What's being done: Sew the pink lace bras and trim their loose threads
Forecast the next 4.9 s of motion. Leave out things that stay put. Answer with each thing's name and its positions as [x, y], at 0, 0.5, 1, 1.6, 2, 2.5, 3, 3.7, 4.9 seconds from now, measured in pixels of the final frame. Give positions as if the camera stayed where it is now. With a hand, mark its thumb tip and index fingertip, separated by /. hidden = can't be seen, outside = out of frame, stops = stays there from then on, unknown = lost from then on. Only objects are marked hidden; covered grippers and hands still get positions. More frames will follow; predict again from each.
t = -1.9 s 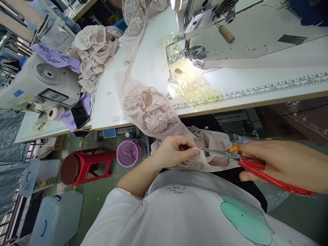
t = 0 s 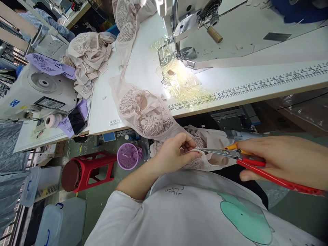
red and yellow scissors: [255, 161] [256, 163] [246, 153] [226, 151] [225, 150] [229, 150] [228, 149] [225, 149] [220, 156]
left hand: [204, 156]/[192, 148] [203, 156]/[191, 149] [202, 153]/[190, 148] [202, 154]/[194, 152] [199, 154]/[194, 154] [196, 153]/[190, 154] [198, 155]/[186, 156] [200, 154]/[193, 155] [186, 142]/[180, 144]
right hand: [232, 171]/[257, 164] [233, 171]/[258, 168] [219, 163]/[216, 146] [201, 154]/[206, 153] [198, 154]/[207, 151] [200, 156]/[206, 151] [200, 158]/[208, 153] [199, 159]/[206, 154] [204, 155]/[208, 152]

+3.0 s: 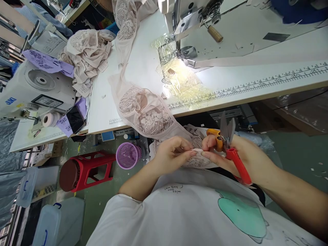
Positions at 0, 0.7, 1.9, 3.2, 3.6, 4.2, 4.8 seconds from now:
red and yellow scissors: [229, 147] [226, 147] [220, 154] hidden hidden [242, 81] [243, 77]
left hand: [198, 154]/[186, 155] [201, 152]/[194, 153] [187, 141]/[180, 143] [168, 143]/[167, 143] [170, 144]/[169, 144] [165, 149]/[172, 147] [166, 171]/[159, 173]

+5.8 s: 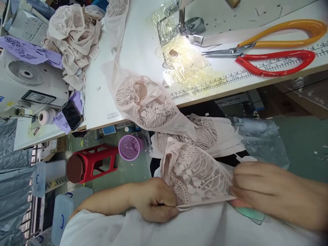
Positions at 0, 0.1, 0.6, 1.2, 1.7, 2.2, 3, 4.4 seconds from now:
pink lace bra: [171, 127] [170, 125] [167, 127] [168, 129] [167, 129] [169, 128] [168, 126] [159, 126]
left hand: [174, 214]/[157, 205] [169, 199]/[155, 201] [160, 170]/[151, 185] [145, 164]/[137, 177] [148, 162]/[150, 165] [153, 164]/[156, 167] [159, 163]/[159, 163] [196, 156]/[185, 153]
right hand: [222, 183]/[236, 194] [214, 174]/[220, 180] [187, 154]/[186, 153] [199, 163]/[202, 169] [203, 164]/[209, 171] [200, 165]/[188, 159] [203, 162]/[197, 165] [205, 153]/[205, 161]

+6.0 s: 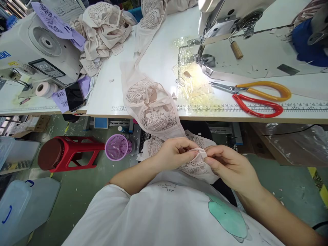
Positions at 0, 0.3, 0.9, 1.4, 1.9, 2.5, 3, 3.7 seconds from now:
red and yellow scissors: [252, 95] [252, 95] [250, 140] [248, 176] [250, 177] [250, 179] [246, 178] [244, 178]
left hand: [206, 156]/[198, 154] [210, 156]/[199, 156] [209, 154]/[198, 155] [209, 161]/[193, 160] [209, 165]/[194, 161] [212, 168]/[195, 161] [209, 166]/[193, 161] [211, 168]/[195, 162]

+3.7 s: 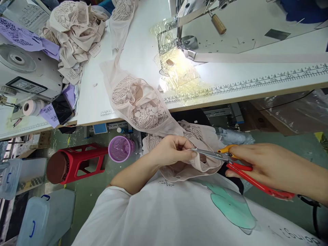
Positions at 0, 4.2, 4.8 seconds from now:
red and yellow scissors: [240, 164] [180, 177] [194, 164]
pink lace bra: [124, 14] [151, 129] [167, 133]
left hand: [205, 160]/[190, 156] [160, 187]/[163, 156] [148, 155]/[147, 159]
right hand: [224, 170]/[232, 164] [177, 169]/[189, 172] unknown

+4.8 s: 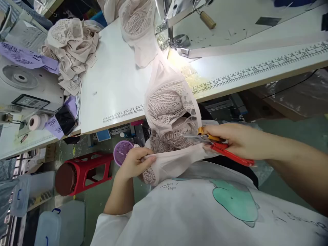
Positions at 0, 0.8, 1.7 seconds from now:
red and yellow scissors: [202, 156] [209, 143] [197, 142]
pink lace bra: [172, 130] [173, 123] [171, 121]
left hand: [155, 156]/[154, 160] [200, 152]/[189, 149] [197, 150]/[185, 145]

